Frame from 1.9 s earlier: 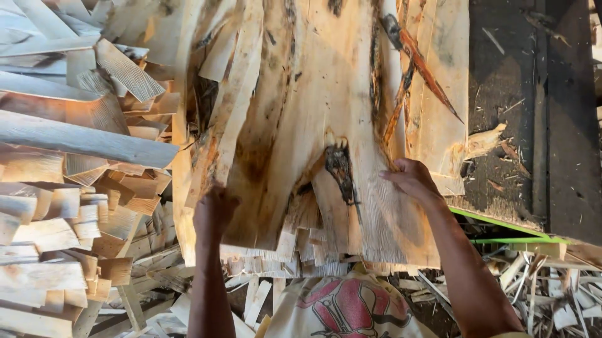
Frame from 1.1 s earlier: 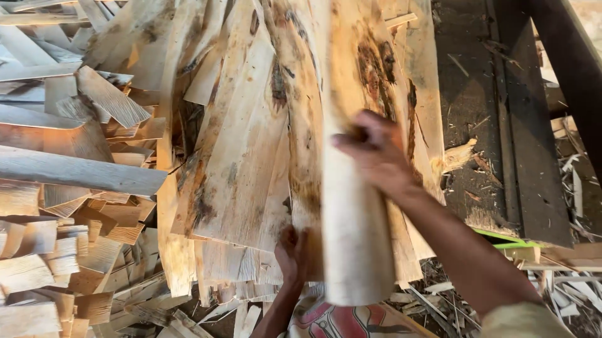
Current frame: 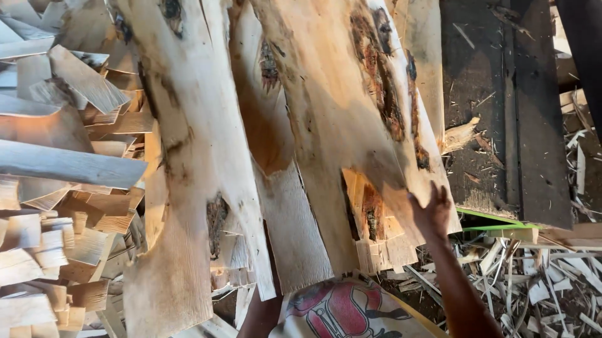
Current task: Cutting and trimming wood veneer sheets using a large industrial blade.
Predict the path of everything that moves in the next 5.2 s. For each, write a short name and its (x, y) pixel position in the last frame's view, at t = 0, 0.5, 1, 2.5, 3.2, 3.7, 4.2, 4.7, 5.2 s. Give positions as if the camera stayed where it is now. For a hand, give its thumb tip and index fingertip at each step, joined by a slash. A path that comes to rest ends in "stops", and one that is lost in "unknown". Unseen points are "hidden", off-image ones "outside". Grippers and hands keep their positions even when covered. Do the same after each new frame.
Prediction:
veneer sheet with long dark knot hole: (367, 113) (367, 106) (367, 110) (417, 82) (395, 67) (398, 65) (459, 91) (457, 130) (477, 159)
wide veneer sheet with forked end: (193, 150) (189, 152) (172, 169) (178, 145) (193, 143) (186, 140) (192, 131) (204, 109) (227, 140)
dark bark piece: hidden hidden hidden hidden hidden hidden (390, 115) (398, 145) (406, 160)
left hand: (307, 314)/(304, 300) (305, 288)/(313, 280) (279, 266)/(284, 261) (247, 177)/(218, 168) (246, 181)/(223, 171) (245, 183)/(221, 172) (245, 180)/(222, 170) (246, 166)/(222, 155) (381, 239)/(368, 214)
right hand: (406, 195)/(432, 180) (428, 199)/(451, 184) (432, 186)/(449, 181) (367, 226)/(372, 195) (360, 137)/(363, 129) (354, 135)/(357, 125) (558, 227)/(554, 211) (485, 264)/(497, 263) (516, 281)/(525, 268)

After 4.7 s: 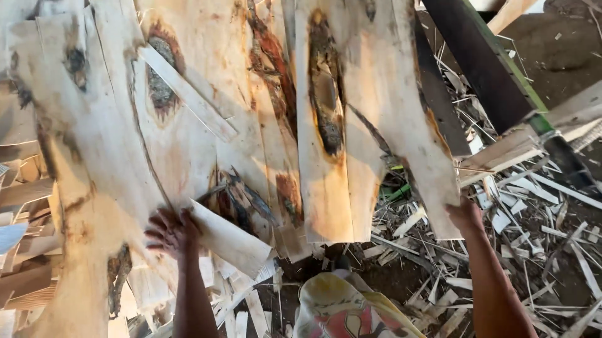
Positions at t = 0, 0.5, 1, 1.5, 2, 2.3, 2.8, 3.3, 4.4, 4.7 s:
veneer sheet with long dark knot hole: (367, 99) (377, 118) (392, 132) (395, 122) (392, 103) (387, 105) (394, 102) (400, 92) (416, 123) (411, 121)
wide veneer sheet with forked end: (103, 178) (124, 201) stops
dark bark piece: (329, 131) (335, 144) (358, 146) (356, 143) (366, 133) (468, 28) (596, 27) hidden hidden hidden
left hand: (183, 212)/(158, 211) (331, 227)/(309, 209) (351, 226)/(337, 221) (378, 227)/(367, 216) (372, 226)/(364, 218) (363, 231)/(353, 224) (375, 223)/(354, 216) (389, 224)/(381, 214) (389, 215)/(377, 203) (396, 218)/(382, 211)
right hand: (446, 207)/(456, 201) (472, 212)/(477, 197) (429, 197)/(431, 176) (351, 146)/(356, 125) (356, 115)/(358, 108) outside (542, 34)/(570, 33) (474, 191)/(489, 174) (469, 193)/(480, 174) (438, 171)/(441, 162)

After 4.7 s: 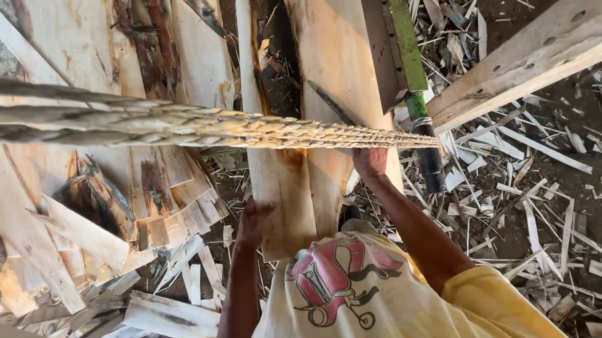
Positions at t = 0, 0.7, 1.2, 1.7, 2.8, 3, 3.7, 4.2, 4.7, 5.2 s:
veneer sheet with long dark knot hole: (315, 89) (309, 76) (305, 74) (304, 74) (300, 52) (295, 52) (290, 37) (292, 38) (284, 64) (290, 82)
green cutter blade with black handle: (403, 52) (403, 52) (399, 25) (400, 25) (389, 26) (387, 30) (387, 31) (383, 30) (388, 24) (390, 15)
left hand: (273, 203)/(270, 192) (263, 207)/(271, 200) (251, 203)/(260, 196) (261, 196)/(260, 191) (251, 175)/(243, 169) (247, 171)/(237, 165) (257, 125)/(250, 121) (252, 124)/(247, 119) (253, 175)/(234, 164) (258, 203)/(239, 191)
right hand: (356, 145)/(361, 136) (430, 193)/(431, 184) (415, 173)/(414, 153) (411, 173)/(418, 145) (409, 176)/(416, 148) (398, 173)/(403, 154) (406, 171)/(417, 145) (397, 173)/(405, 155) (401, 166)/(406, 149) (404, 170)/(410, 143)

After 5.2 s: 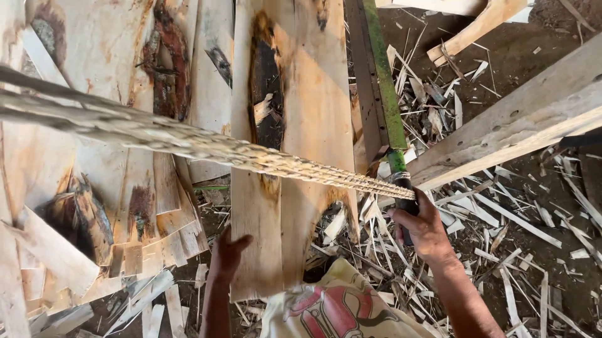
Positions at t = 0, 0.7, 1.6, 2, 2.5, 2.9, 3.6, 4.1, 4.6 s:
veneer sheet with long dark knot hole: (292, 127) (298, 109) (286, 115) (280, 110) (277, 113) (276, 116) (284, 119) (296, 114) (290, 112)
green cutter blade with black handle: (381, 80) (380, 77) (376, 74) (385, 70) (381, 71) (381, 72) (373, 80) (365, 94) (362, 73)
left hand: (250, 236)/(233, 223) (257, 214)/(248, 200) (238, 209)/(229, 193) (227, 208)/(220, 196) (234, 207)/(218, 194) (236, 206)/(222, 193) (239, 212)/(230, 199) (246, 225)/(245, 219) (248, 213)/(246, 205)
right hand: (390, 213)/(396, 189) (387, 210)/(391, 185) (369, 213)/(381, 185) (367, 212)/(381, 184) (364, 213)/(375, 184) (366, 211)/(380, 181) (366, 213)/(378, 186) (360, 230)/(376, 212) (367, 214)/(372, 194)

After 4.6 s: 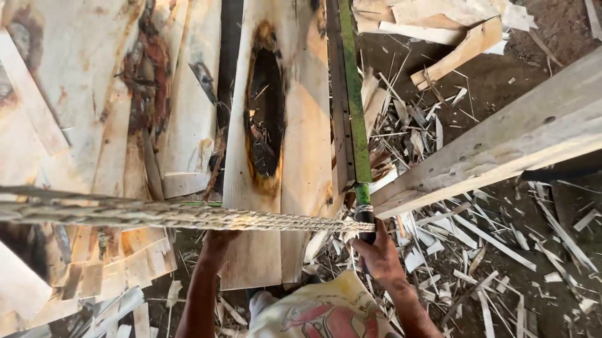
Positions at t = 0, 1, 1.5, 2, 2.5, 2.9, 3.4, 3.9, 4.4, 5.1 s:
veneer sheet with long dark knot hole: (282, 131) (279, 128) (278, 148) (275, 146) (271, 144) (243, 151) (223, 139) (217, 135) stops
green cutter blade with black handle: (352, 103) (365, 118) (360, 111) (360, 111) (360, 111) (360, 111) (360, 111) (360, 111) (360, 111) (345, 137)
long narrow veneer strip: hidden hidden hidden (375, 127) (370, 135) (403, 72) (286, 52) (134, 139) (143, 171) (188, 160)
left hand: (236, 231)/(235, 222) (235, 226)/(232, 222) (212, 317)/(208, 312) unknown
right hand: (353, 240)/(359, 219) (364, 228)/(365, 212) (348, 211)/(338, 205) (339, 199)/(336, 193) (361, 196)/(364, 187) (389, 183)/(389, 170) (336, 158)/(330, 135) (320, 173)/(316, 154) (392, 239)/(390, 224) (353, 256)/(367, 226)

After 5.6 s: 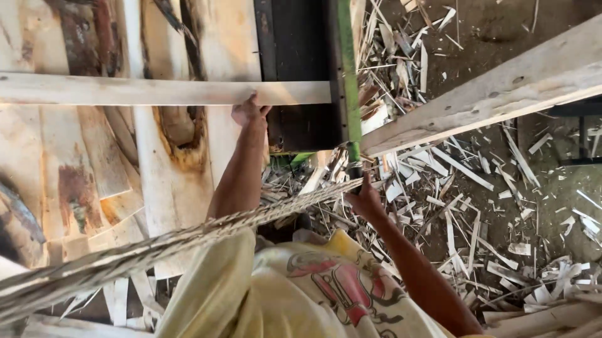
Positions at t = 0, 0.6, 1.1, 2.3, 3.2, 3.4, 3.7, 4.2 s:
green cutter blade with black handle: (346, 75) outside (365, 31) stops
long narrow veneer strip: (160, 92) (199, 114) (183, 122) hidden hidden hidden hidden hidden
left hand: (255, 96)/(251, 96) (259, 152)/(259, 151) (253, 166)/(250, 161) (164, 192)/(155, 179) (288, 141)/(280, 128) (295, 122)/(285, 108) (298, 117)/(284, 100) (297, 119)/(285, 102)
right hand: (351, 196)/(363, 176) (365, 178)/(368, 170) (367, 165)/(355, 167) (274, 206)/(272, 201) (306, 217)/(306, 216) (310, 204)/(315, 207) (319, 178)/(322, 181) (329, 154)/(331, 156)

